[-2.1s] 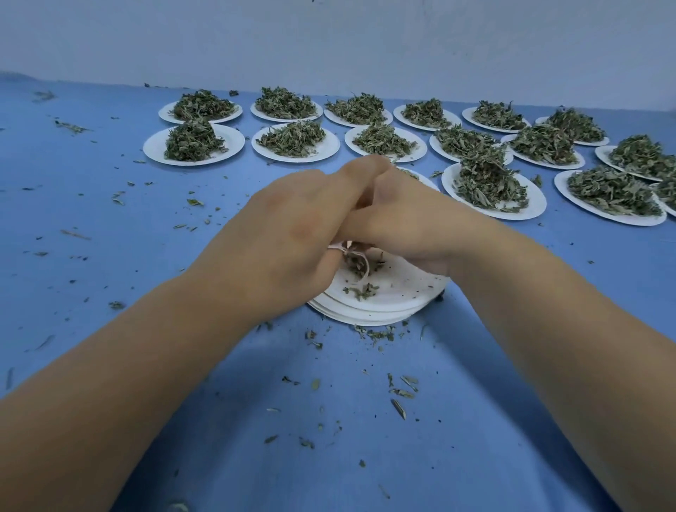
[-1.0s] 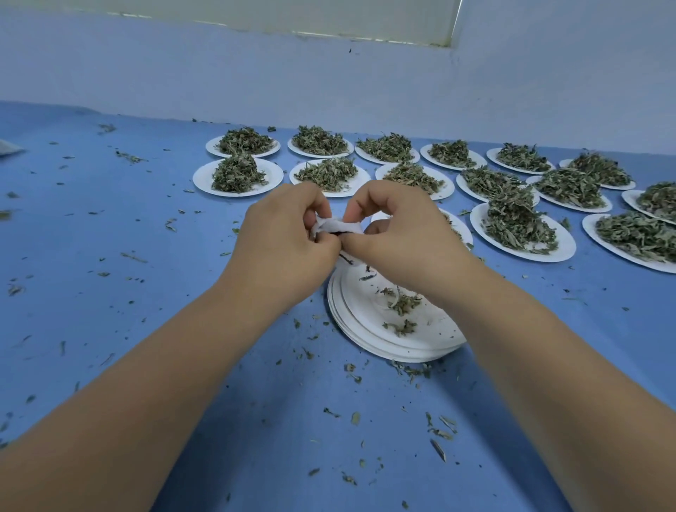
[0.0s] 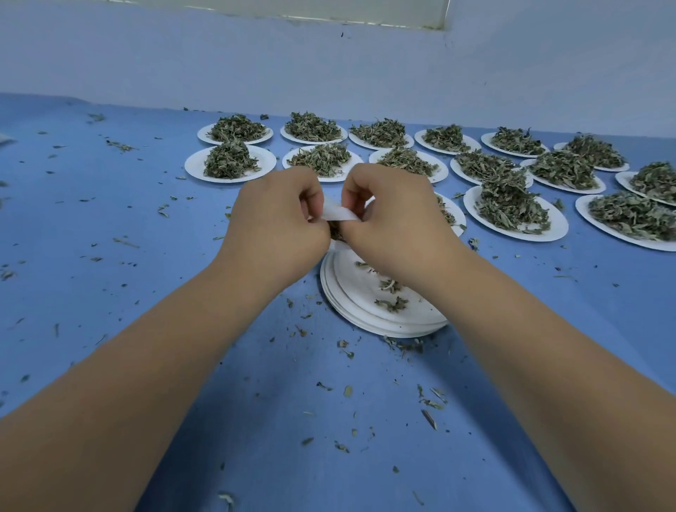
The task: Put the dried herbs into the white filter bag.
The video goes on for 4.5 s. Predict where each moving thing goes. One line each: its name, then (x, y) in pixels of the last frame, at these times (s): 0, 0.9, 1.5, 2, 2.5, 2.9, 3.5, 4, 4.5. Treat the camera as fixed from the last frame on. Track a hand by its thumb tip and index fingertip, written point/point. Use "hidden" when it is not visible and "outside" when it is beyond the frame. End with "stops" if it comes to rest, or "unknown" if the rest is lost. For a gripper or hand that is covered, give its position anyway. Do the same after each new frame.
white filter bag: (336, 216) (327, 206) (327, 215) (263, 170) (303, 263) (294, 264) (301, 245) (289, 211) (275, 208)
small bunch of dried herbs: (391, 293) (391, 293) (391, 293) (390, 288) (388, 314) (388, 264) (388, 198) (352, 116) hidden
left hand: (308, 224)/(317, 216) (326, 202)/(326, 188) (302, 195)/(310, 204) (247, 173)/(241, 164) (295, 205)/(294, 206) (299, 192)/(318, 184) (282, 255)/(298, 236) (305, 229)/(291, 212) (293, 215)/(278, 219)
right hand: (337, 211)/(349, 211) (340, 199)/(338, 198) (365, 187)/(362, 187) (359, 288)/(366, 266) (359, 292)/(392, 310) (364, 274)/(414, 306) (386, 173)/(387, 179) (358, 77)/(358, 98) (316, 54)/(289, 87)

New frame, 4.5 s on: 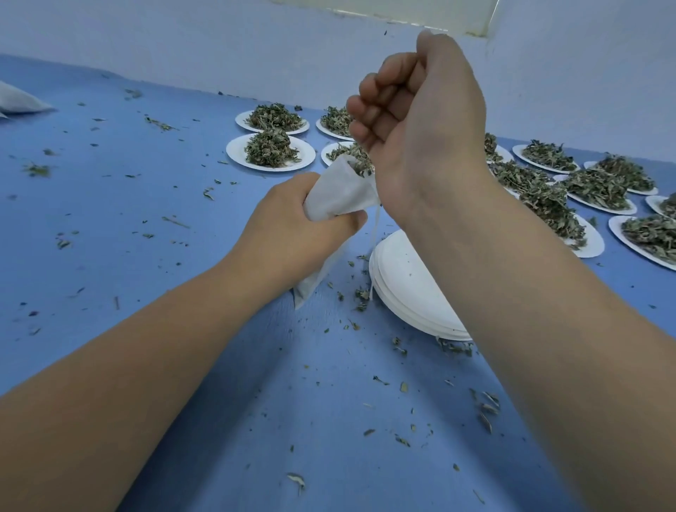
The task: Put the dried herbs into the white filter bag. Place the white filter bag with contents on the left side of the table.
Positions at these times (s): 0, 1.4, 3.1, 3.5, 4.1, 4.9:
white filter bag: (336, 201) outside outside outside outside hidden
paper plate of dried herbs: (270, 152) (270, 152) (270, 152) (268, 149) (311, 154) (451, 271)
left hand: (359, 210)/(336, 213) outside (192, 153)/(196, 154) (228, 140)/(218, 139) (245, 148)/(252, 144) (376, 241)/(386, 233)
right hand: (409, 53)/(386, 83) outside (305, 122)/(318, 140) (317, 140)/(310, 132) (364, 127)/(369, 144) (520, 229)/(522, 259)

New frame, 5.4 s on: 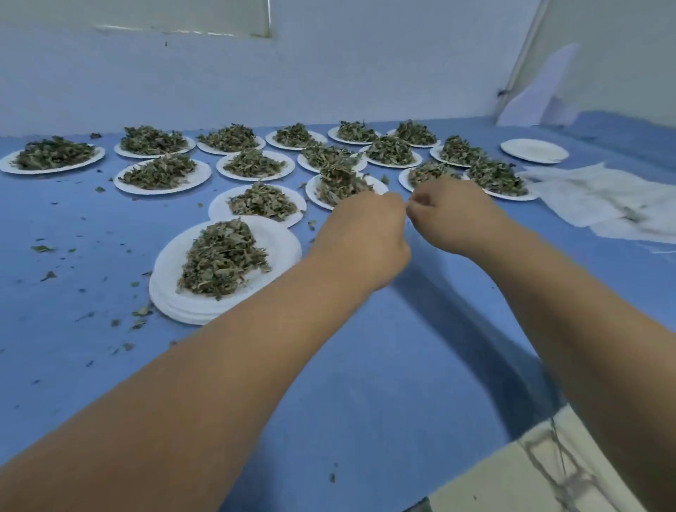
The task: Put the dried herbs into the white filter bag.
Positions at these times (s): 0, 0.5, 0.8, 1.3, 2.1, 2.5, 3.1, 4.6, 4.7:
white filter bag: (576, 203) (576, 203) (576, 203) (576, 203) (594, 199) (511, 158) (213, 163) (126, 208) (120, 207)
left hand: (385, 224)/(384, 218) (445, 238)/(457, 232) (445, 241)/(458, 232) (446, 246)/(461, 235) (444, 246)/(462, 239) (451, 222)/(466, 151) (186, 172)/(173, 163) (90, 239)/(70, 200) (57, 212)/outside
right hand: (413, 203)/(420, 217) (546, 223)/(564, 226) (562, 220)/(569, 231) (571, 222)/(563, 226) (561, 201)/(558, 218) (529, 160)/(524, 149) (245, 150)/(250, 126) (187, 181)/(193, 169) (184, 180)/(197, 174)

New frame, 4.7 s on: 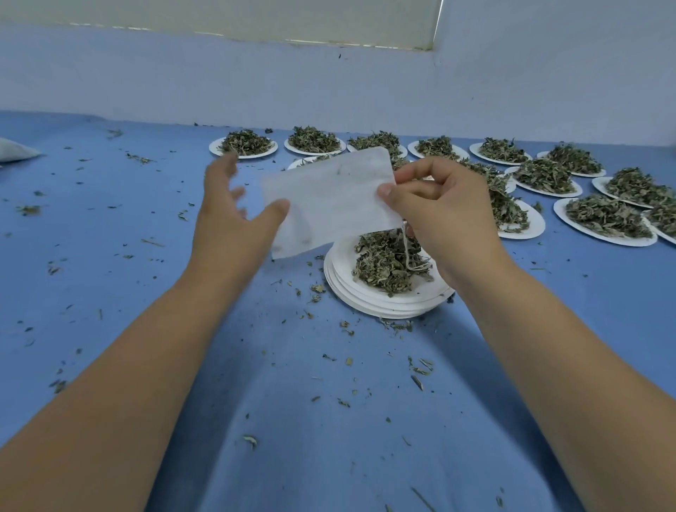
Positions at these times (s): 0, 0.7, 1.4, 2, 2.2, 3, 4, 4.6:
white filter bag: (331, 202) (324, 238) (328, 223) (320, 230) (324, 236) (314, 230) (320, 243) (341, 211)
left hand: (281, 197)/(242, 153) (356, 231)/(336, 156) (320, 252)/(324, 176) (323, 259)/(348, 195) (338, 259)/(354, 192) (341, 303)/(320, 133) (327, 260)/(342, 226) (317, 224)/(331, 199)
right hand: (384, 187)/(397, 183) (348, 224)/(345, 214) (363, 220)/(354, 214) (334, 253)/(321, 243) (341, 259)/(349, 265) (335, 243)/(336, 256) (337, 277)/(313, 278) (354, 270)/(357, 237)

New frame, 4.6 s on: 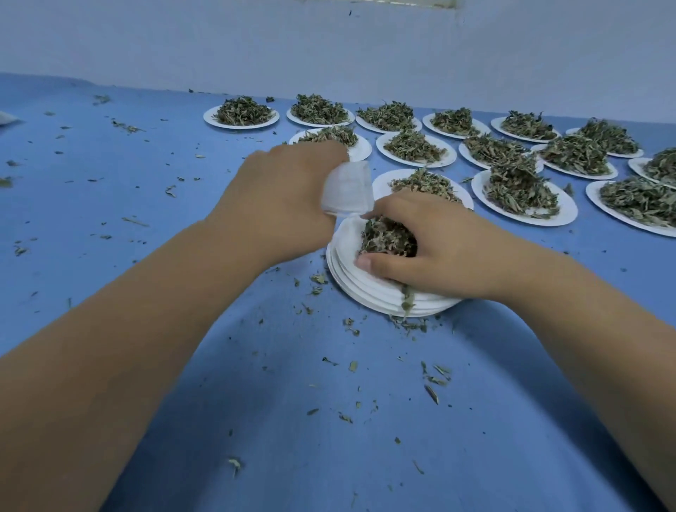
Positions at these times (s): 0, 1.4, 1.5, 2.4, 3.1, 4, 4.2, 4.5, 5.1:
white filter bag: (348, 190) (357, 204) (362, 208) (375, 214) (376, 216) (322, 208) (332, 209) (377, 198) (379, 211)
handful of dried herbs: (388, 236) (420, 195) (420, 200) (415, 201) hidden hidden hidden hidden hidden
handful of dried herbs: hidden hidden hidden hidden hidden (430, 227) (437, 186) (424, 162) (405, 204)
left hand: (319, 204)/(336, 176) (330, 211)/(349, 183) (342, 217)/(357, 188) (365, 227)/(366, 206) (369, 223)/(365, 213) (326, 218)/(328, 197) (334, 218)/(334, 198) (376, 210)/(370, 187) (374, 221)/(379, 193)
right hand: (361, 260)/(365, 221) (393, 209)/(410, 181) (389, 212)/(405, 195) (381, 217)/(378, 194) (379, 209)/(370, 208) (409, 247)/(404, 219) (414, 200)/(419, 180) (400, 174)/(412, 151) (391, 217)/(388, 200)

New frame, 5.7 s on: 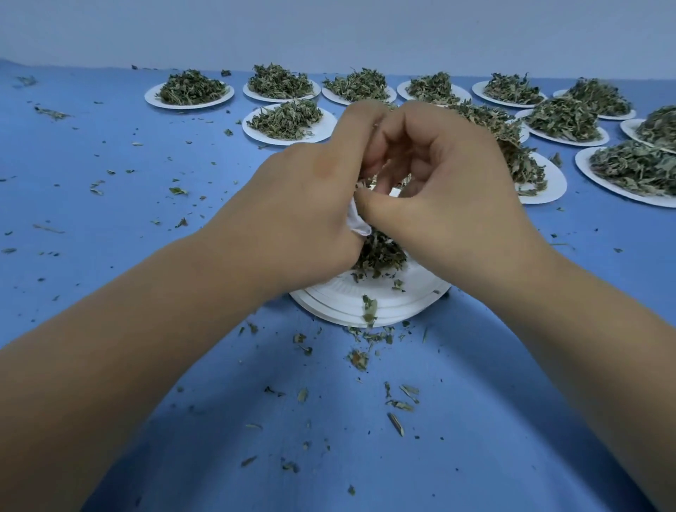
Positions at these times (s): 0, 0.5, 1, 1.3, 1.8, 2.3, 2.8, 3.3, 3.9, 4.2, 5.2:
white filter bag: (357, 219) (356, 225) (311, 197) (297, 191) (304, 194) (313, 205) (306, 196) (313, 196) (279, 186) (293, 202) (324, 211)
handful of dried herbs: hidden hidden hidden hidden hidden hidden hidden hidden (348, 236) (368, 208) (362, 196)
left hand: (345, 220)/(386, 133) (354, 222)/(399, 116) (311, 222)/(313, 183) (303, 216)/(300, 170) (301, 216)/(297, 185) (319, 222)/(313, 197) (320, 207)/(307, 193) (317, 211)/(324, 196) (272, 206)/(258, 192) (283, 211)/(267, 205) (306, 228)/(302, 202)
right hand: (365, 200)/(368, 171) (349, 194)/(349, 163) (318, 186)/(347, 163) (356, 166)/(352, 172) (374, 165)/(342, 177) (343, 196)/(350, 233) (343, 147)/(306, 178) (298, 210)/(308, 168) (321, 256)/(320, 216) (345, 219)/(342, 204) (351, 226)/(344, 187)

